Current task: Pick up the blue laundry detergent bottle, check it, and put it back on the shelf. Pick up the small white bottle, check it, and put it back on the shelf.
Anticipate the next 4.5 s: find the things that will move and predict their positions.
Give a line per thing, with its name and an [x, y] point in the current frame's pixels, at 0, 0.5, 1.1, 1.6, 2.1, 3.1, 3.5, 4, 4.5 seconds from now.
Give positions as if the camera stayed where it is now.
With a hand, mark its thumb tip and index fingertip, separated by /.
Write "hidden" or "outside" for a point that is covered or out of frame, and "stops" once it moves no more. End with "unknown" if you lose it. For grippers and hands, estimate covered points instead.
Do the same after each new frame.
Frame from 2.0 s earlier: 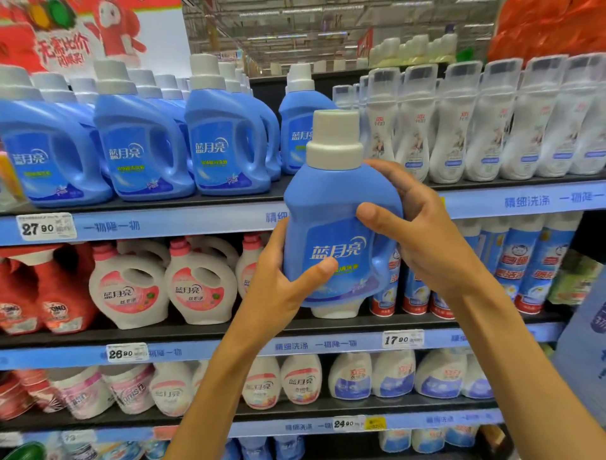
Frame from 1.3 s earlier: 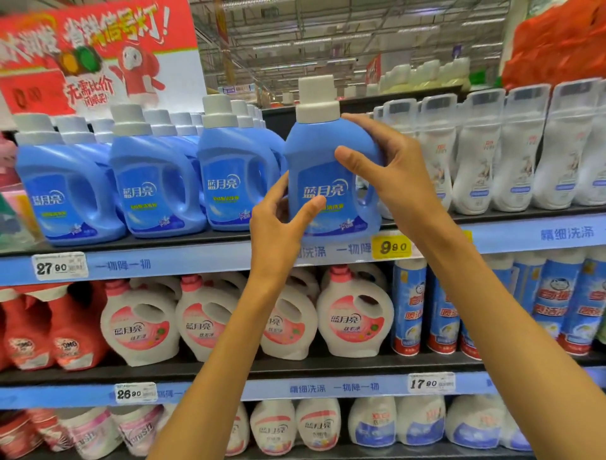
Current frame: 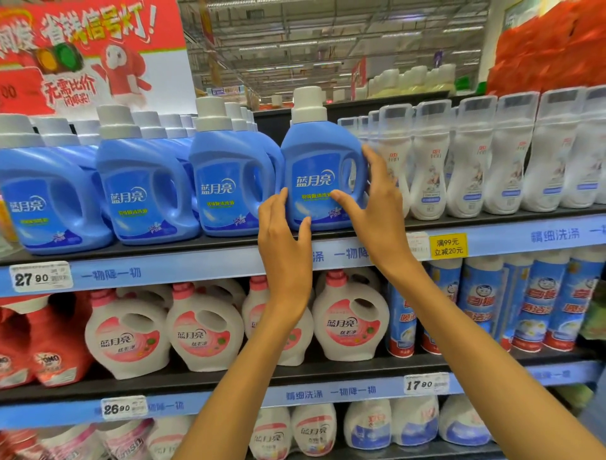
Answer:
small white bottle with clear cap: [395, 156] [395, 156] [441, 164] [571, 176] [584, 311] [499, 346] [508, 360] [513, 360] [509, 355]
left hand: [305, 218]/[284, 190] [311, 208]/[300, 171] [402, 202]/[383, 171] [443, 209]/[415, 196] [470, 326]/[454, 309] [455, 388]/[431, 359] [456, 391]/[427, 359] [442, 381]/[438, 361] [443, 376]/[453, 374]
right hand: [332, 189]/[362, 147] [407, 158]/[421, 140] [399, 124]/[408, 97] [470, 120]/[474, 98] [462, 212]/[431, 201] [449, 274]/[416, 260] [453, 286]/[426, 258] [469, 282]/[437, 257] [455, 287]/[431, 262]

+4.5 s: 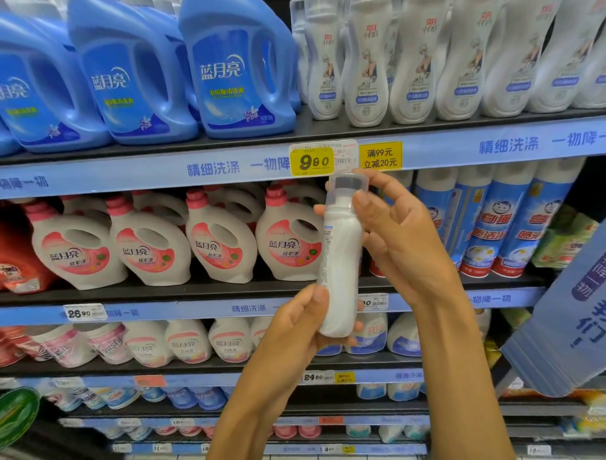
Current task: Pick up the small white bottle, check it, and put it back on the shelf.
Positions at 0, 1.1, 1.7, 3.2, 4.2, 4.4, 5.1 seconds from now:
small white bottle with clear cap: [342, 254] [331, 247] [353, 255] [342, 282] [349, 251] [351, 222] [318, 40]
left hand: [329, 286]/[353, 287] [346, 307]/[327, 268] [347, 305]/[358, 281] [324, 292]/[335, 298] [350, 305]/[333, 267] [355, 282]/[337, 240] [315, 100]/[304, 70]
right hand: [355, 196]/[348, 172] [339, 211]/[338, 168] [368, 187]/[336, 174] [332, 225]/[318, 256] [358, 248]/[337, 184] [339, 223]/[341, 151] [305, 9]/outside

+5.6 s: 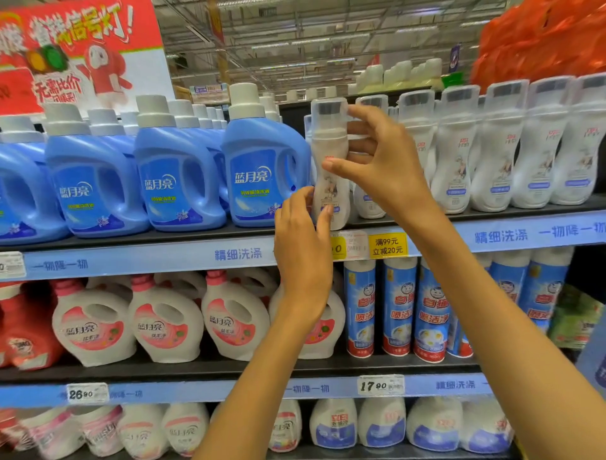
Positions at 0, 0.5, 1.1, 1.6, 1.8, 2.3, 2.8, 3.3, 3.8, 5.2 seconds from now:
small white bottle with clear cap: [369, 156] [369, 156] [369, 156] [378, 156] [383, 160] [388, 271] [391, 298] [380, 304] [383, 309] [396, 346]
left hand: [329, 204]/[314, 188] [339, 206]/[317, 182] [356, 189]/[336, 153] [379, 202]/[358, 169] [384, 204]/[361, 174] [395, 309]/[401, 287] [366, 325]/[394, 328] [389, 343]/[394, 333] [354, 336]/[391, 341] [392, 357]/[442, 370]
right hand: [322, 161]/[341, 109] [322, 153]/[349, 105] [365, 104]/[390, 59] [362, 135]/[385, 95] [374, 136]/[397, 98] [391, 217]/[385, 186] [405, 241]/[373, 231] [414, 240]/[367, 239] [395, 249]/[368, 238] [385, 262]/[355, 284]

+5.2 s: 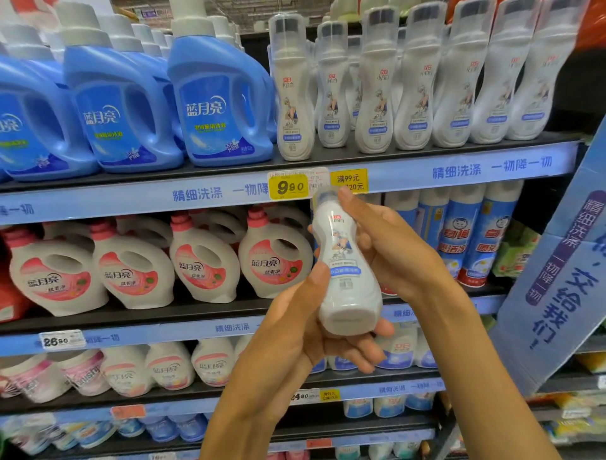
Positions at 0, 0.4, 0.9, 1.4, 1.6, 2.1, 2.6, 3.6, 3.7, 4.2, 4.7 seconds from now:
small white bottle with clear cap: [343, 263] [338, 261] [335, 238] [328, 247] [335, 239] [349, 244] [341, 243] [343, 138] [341, 104] [336, 91] [336, 88]
left hand: [330, 263]/[380, 279] [324, 268]/[375, 289] [332, 278]/[342, 265] [327, 282]/[318, 249] [336, 289]/[332, 258] [357, 296]/[343, 264] [343, 275]/[350, 258] [333, 187]/[334, 168] [331, 159]/[326, 144] [333, 141]/[321, 124] [336, 138]/[314, 122]
right hand: [339, 191]/[313, 216] [332, 199]/[309, 225] [341, 205]/[332, 182] [321, 272]/[317, 210] [321, 252]/[320, 191] [333, 221]/[334, 176] [333, 201]/[336, 166] [353, 99]/[370, 52] [348, 68]/[367, 22] [333, 62]/[357, 16] [329, 73]/[357, 18]

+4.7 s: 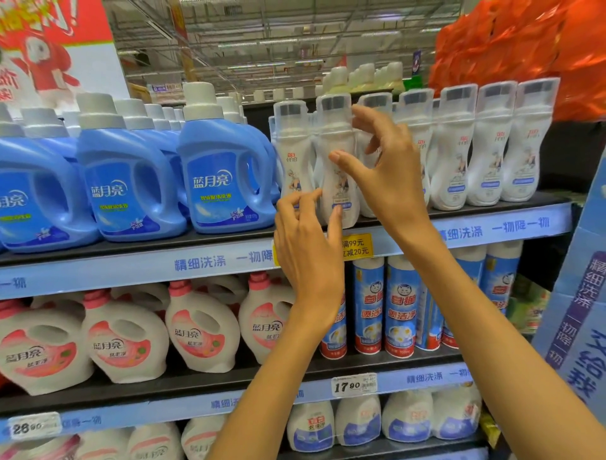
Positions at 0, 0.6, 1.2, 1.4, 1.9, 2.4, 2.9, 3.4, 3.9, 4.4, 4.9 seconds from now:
small white bottle with clear cap: [373, 152] [373, 152] [385, 154] [391, 150] [403, 237] [370, 319] [422, 323] [510, 314] [532, 318] [535, 344] [484, 356]
left hand: [339, 206]/[317, 191] [347, 209]/[319, 189] [376, 202]/[356, 167] [389, 210]/[360, 170] [407, 280]/[401, 255] [356, 336]/[369, 330] [418, 348]/[422, 346] [468, 339]/[467, 333] [495, 334]/[505, 342] [507, 346]/[548, 344] [467, 352]/[508, 371]
right hand: [331, 151]/[354, 104] [331, 151]/[352, 109] [364, 135]/[392, 84] [369, 144]/[394, 98] [384, 189]/[386, 153] [362, 257]/[352, 232] [397, 238]/[372, 228] [464, 229]/[430, 228] [468, 235]/[435, 226] [439, 251]/[418, 282] [413, 271]/[401, 310]

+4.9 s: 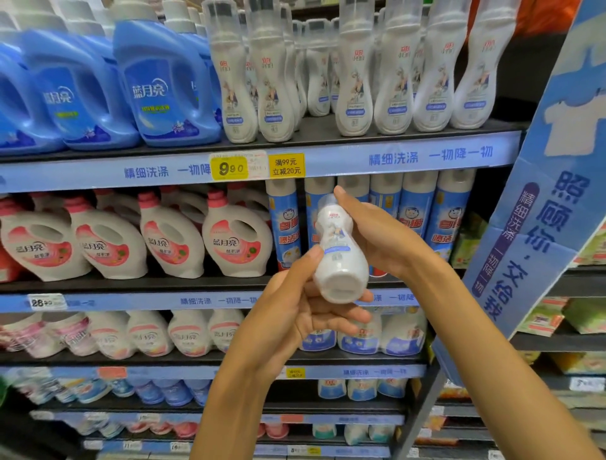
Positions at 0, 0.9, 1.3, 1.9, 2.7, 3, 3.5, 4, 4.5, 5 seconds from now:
small white bottle with clear cap: [338, 250] [337, 198] [328, 116] [317, 67] [314, 66] stops
small white bottle with clear cap: [355, 64] [355, 64] [355, 64] [355, 64] [355, 64] [355, 64] [354, 64] [367, 90] [342, 202] [339, 209]
left hand: [323, 246]/[364, 267] [336, 243]/[324, 208] [329, 169]/[318, 151] [316, 117]/[298, 108] [323, 118]/[298, 103] [324, 118]/[297, 100] [347, 122]/[330, 93] [363, 136]/[357, 109] [352, 207]/[361, 222] [311, 214]/[367, 239]
right hand: [330, 189]/[315, 224] [336, 219]/[330, 154] [330, 80]/[338, 40] [305, 24]/outside [309, 70]/[333, 3] [326, 46]/outside [338, 22]/outside [365, 18]/outside [333, 141]/[328, 127] [344, 125]/[317, 131]

